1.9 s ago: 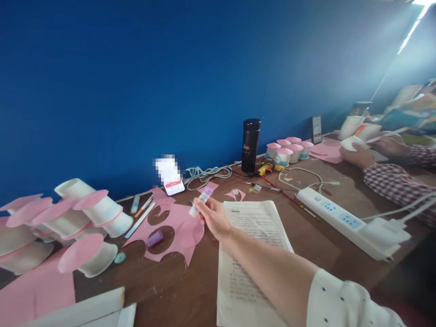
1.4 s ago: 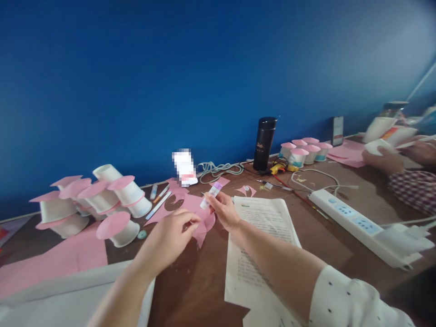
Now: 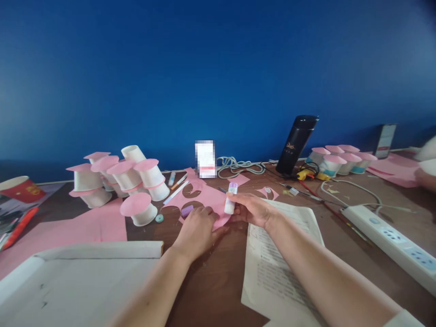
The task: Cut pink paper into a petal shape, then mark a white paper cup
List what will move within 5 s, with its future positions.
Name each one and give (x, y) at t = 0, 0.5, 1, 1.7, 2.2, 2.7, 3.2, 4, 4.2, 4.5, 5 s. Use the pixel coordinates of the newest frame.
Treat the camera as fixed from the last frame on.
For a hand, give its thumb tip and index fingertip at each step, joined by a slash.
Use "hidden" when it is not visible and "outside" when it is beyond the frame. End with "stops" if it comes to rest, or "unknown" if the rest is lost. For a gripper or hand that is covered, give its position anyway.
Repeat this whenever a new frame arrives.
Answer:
white and purple glue stick: (232, 197) (232, 196) (239, 197) (239, 196) (235, 195) (231, 195) (230, 195) (226, 199) (224, 200) (223, 203) (220, 206)
left hand: (228, 227)/(219, 223) (217, 213)/(217, 220) (217, 220)/(218, 218) (215, 223)/(218, 214) (221, 225)/(219, 219) (218, 210)/(220, 210) (220, 217)/(219, 209) (213, 208)/(214, 210) (211, 209)/(214, 211) stops
right hand: (227, 194)/(227, 202) (226, 195)/(227, 202) (232, 198)/(234, 202) (234, 194)/(234, 199) (232, 192)/(233, 198) (228, 192)/(228, 199) (225, 195)/(226, 201) (218, 205)/(224, 205) (218, 207)/(223, 205) (217, 210)/(221, 207) (218, 215)/(222, 210)

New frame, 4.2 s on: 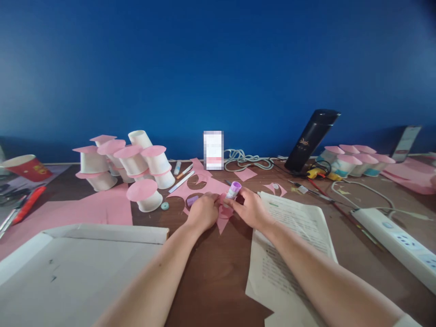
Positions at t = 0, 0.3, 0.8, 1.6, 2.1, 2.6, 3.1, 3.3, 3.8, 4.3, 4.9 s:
white and purple glue stick: (232, 193) (229, 196) (227, 198) (230, 198) (230, 202) (229, 204) (235, 201) (232, 202) (235, 200) (237, 197) (239, 194)
right hand: (225, 199)/(230, 198) (223, 202)/(227, 199) (224, 207)/(228, 202) (224, 204)/(229, 202) (228, 211)/(230, 207) (230, 210)/(230, 206) (234, 209)/(238, 210) (231, 211)/(232, 209) (233, 209)/(236, 208) (233, 207)/(238, 205) (234, 203)/(237, 202)

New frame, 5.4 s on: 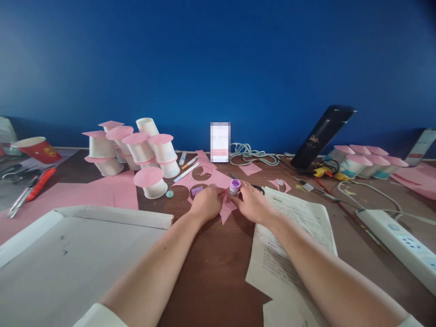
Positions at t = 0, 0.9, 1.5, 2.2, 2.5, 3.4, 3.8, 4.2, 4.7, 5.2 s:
white and purple glue stick: (234, 188) (239, 196) (237, 195) (240, 186) (237, 187) (250, 177) (262, 170) (261, 171) (257, 173) (249, 181)
purple glue stick cap: (196, 191) (196, 191) (196, 191) (196, 191) (196, 191) (196, 191) (196, 191) (196, 191) (199, 190) (214, 189)
slit pink paper circle: (228, 201) (228, 201) (228, 200) (228, 199) (229, 202) (232, 197) (235, 193) (233, 199) stops
left hand: (223, 194)/(225, 196) (221, 195)/(224, 200) (221, 195)/(224, 200) (222, 194)/(225, 198) (223, 194)/(225, 197) (223, 193)/(227, 197) (233, 194)/(231, 188) unknown
right hand: (231, 196)/(232, 191) (241, 204)/(239, 200) (238, 203)/(235, 197) (235, 193)/(239, 191) (232, 193)/(237, 192) (250, 174)/(252, 177) (261, 168)/(262, 172) (259, 169)/(259, 173) (252, 173)/(248, 173) (234, 188)/(234, 180)

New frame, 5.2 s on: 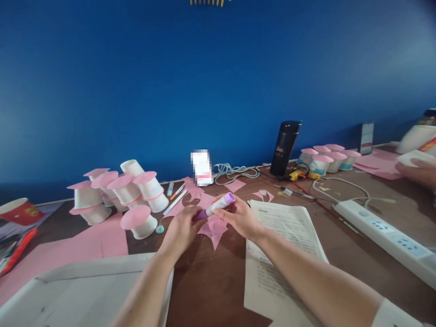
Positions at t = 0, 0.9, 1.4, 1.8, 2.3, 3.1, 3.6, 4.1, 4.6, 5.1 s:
white and purple glue stick: (221, 203) (220, 205) (219, 205) (218, 207) (223, 201) (235, 180) stops
purple glue stick cap: (200, 215) (204, 215) (203, 214) (204, 215) (208, 209) (226, 183) stops
slit pink paper circle: (217, 223) (217, 223) (217, 223) (217, 223) (217, 223) (217, 223) (216, 198) (212, 194) (208, 198) (209, 198)
left hand: (204, 219)/(205, 213) (207, 219)/(207, 216) (207, 217)/(208, 212) (208, 218)/(209, 213) (208, 213)/(206, 204) (202, 220)/(203, 225) (197, 205)/(197, 204) (206, 206)/(206, 208) (206, 207)/(205, 217) (207, 208)/(207, 216)
right hand: (215, 211)/(215, 203) (212, 213)/(214, 207) (214, 209)/(216, 205) (212, 212)/(216, 209) (218, 201)/(222, 203) (228, 202)/(237, 213) (224, 198)/(230, 204) (222, 196)/(225, 203) (217, 202)/(220, 208) (217, 203)/(220, 208)

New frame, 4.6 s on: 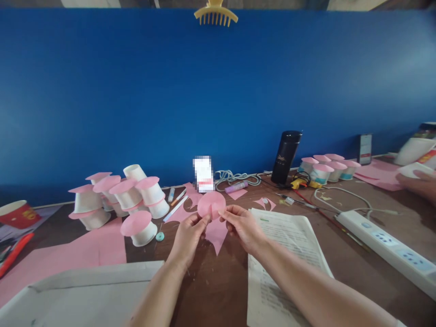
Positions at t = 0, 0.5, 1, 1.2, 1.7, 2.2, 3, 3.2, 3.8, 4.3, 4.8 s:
slit pink paper circle: (212, 205) (212, 206) (213, 206) (212, 206) (210, 208) (210, 209) (215, 212) (217, 213) (211, 210) (199, 212) (212, 223)
left hand: (209, 215)/(207, 225) (210, 216)/(209, 224) (210, 215)/(208, 225) (212, 215)/(210, 223) (213, 216)/(208, 225) (211, 216)/(208, 225) (217, 221)/(215, 225) (217, 224)/(215, 227) (213, 218)/(209, 227) (199, 217)/(205, 211) (198, 219)/(207, 208)
right hand: (220, 210)/(223, 216) (220, 211)/(223, 216) (219, 211)/(222, 215) (219, 212)/(221, 215) (217, 213)/(221, 219) (216, 215)/(220, 220) (218, 211)/(217, 216) (218, 213)/(216, 213) (225, 207)/(220, 206) (226, 204)/(221, 213) (218, 218)/(219, 216)

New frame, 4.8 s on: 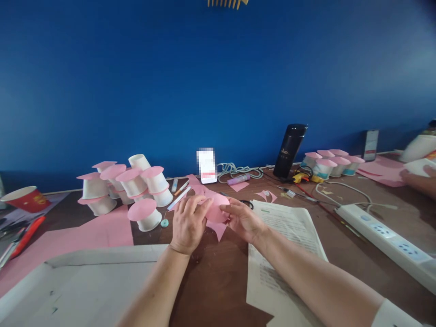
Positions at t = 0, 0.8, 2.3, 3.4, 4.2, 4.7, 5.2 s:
slit pink paper circle: (215, 210) (217, 209) (213, 202) (220, 204) (218, 204) (195, 193) (188, 198)
left hand: (202, 207)/(211, 197) (215, 207)/(211, 213) (210, 208)/(202, 207) (219, 209)/(214, 202) (219, 211)/(216, 211) (197, 198)/(194, 200) (190, 203)/(182, 198)
right hand: (222, 206)/(222, 205) (216, 213)/(214, 201) (222, 205)/(220, 198) (221, 205)/(221, 200) (220, 205)/(218, 197) (229, 196)/(233, 187) (227, 200)/(228, 197)

